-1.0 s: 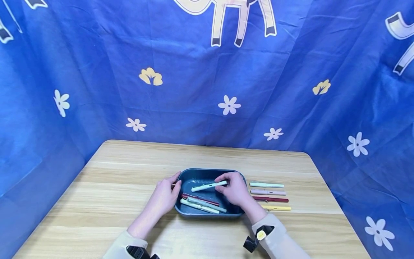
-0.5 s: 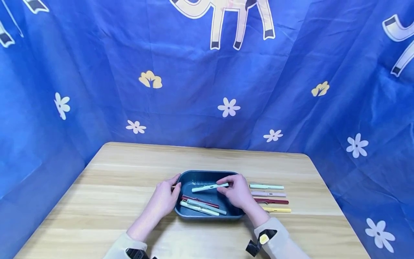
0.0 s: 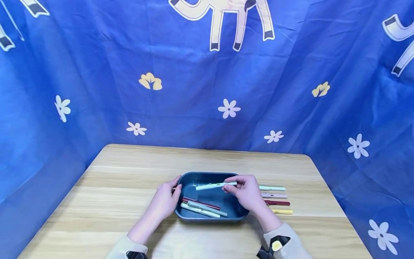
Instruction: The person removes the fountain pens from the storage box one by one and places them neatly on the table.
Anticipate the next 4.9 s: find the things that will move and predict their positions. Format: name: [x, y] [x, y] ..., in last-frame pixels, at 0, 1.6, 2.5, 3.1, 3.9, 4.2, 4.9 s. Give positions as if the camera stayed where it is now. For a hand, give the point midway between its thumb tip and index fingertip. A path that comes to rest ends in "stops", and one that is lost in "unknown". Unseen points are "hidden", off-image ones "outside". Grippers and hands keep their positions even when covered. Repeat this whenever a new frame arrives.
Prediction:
pale mint-blue fountain pen: [217, 186] [247, 193] [279, 203] [282, 212] [280, 218] stops
right hand: [213, 185] [244, 195] [274, 205] [277, 215] [274, 221] stops

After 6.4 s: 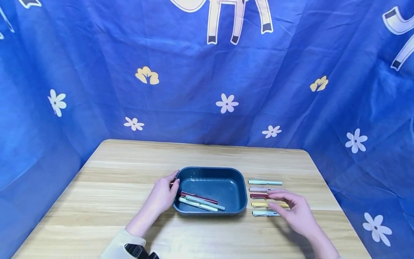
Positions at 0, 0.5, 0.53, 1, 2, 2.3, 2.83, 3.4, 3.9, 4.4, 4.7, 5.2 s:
dark red fountain pen: [199, 198] [199, 198] [199, 198] [199, 198] [199, 198] [199, 198] [199, 198] [199, 198] [199, 197] [201, 198] [200, 195] [202, 188]
right hand: [259, 203] [249, 193] [248, 193] [239, 191] [210, 188] [202, 189] [195, 192] [193, 198] [193, 201] [194, 201] [194, 195] [195, 187]

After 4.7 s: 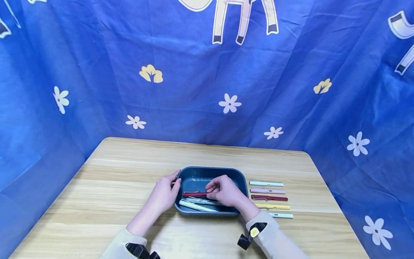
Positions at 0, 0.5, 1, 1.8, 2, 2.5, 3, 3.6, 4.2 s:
dark red fountain pen: [201, 195] [204, 188] [210, 182] [222, 180] [227, 182] [237, 184] [247, 185] [258, 188] [268, 194]
right hand: [196, 194] [197, 187] [204, 184] [219, 181] [224, 180] [235, 184] [245, 187] [257, 192] [268, 198]

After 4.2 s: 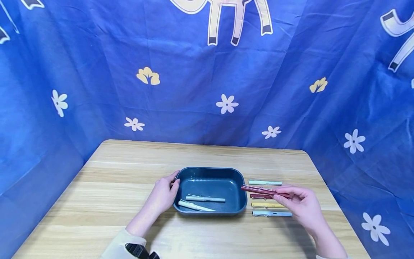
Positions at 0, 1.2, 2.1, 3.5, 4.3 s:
dark red fountain pen: [266, 192] [277, 207] [276, 220] [274, 220] [266, 218]
right hand: [266, 197] [277, 213] [276, 224] [271, 226] [268, 210]

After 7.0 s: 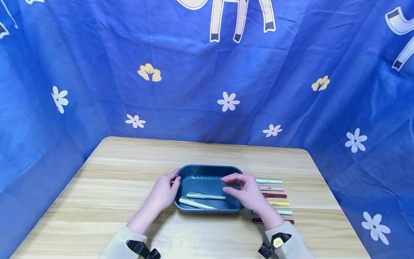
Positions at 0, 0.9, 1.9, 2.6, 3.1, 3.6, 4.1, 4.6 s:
gray-green fountain pen: [206, 196] [206, 196] [206, 196] [205, 190] [206, 187] [208, 185] [210, 187] [215, 184]
right hand: [211, 186] [198, 188] [198, 197] [197, 191] [198, 188] [200, 186] [201, 188] [206, 185]

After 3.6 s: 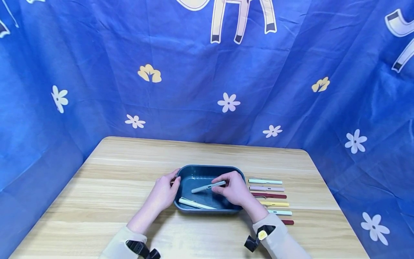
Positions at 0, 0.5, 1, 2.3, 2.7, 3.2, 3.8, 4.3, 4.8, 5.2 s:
gray-green fountain pen: [209, 186] [211, 189] [216, 186] [227, 188] [235, 193] [254, 200] [268, 205] [272, 213] [275, 226] [275, 230]
right hand: [200, 188] [202, 189] [207, 187] [222, 190] [231, 195] [250, 204] [265, 210] [269, 217] [271, 228] [270, 233]

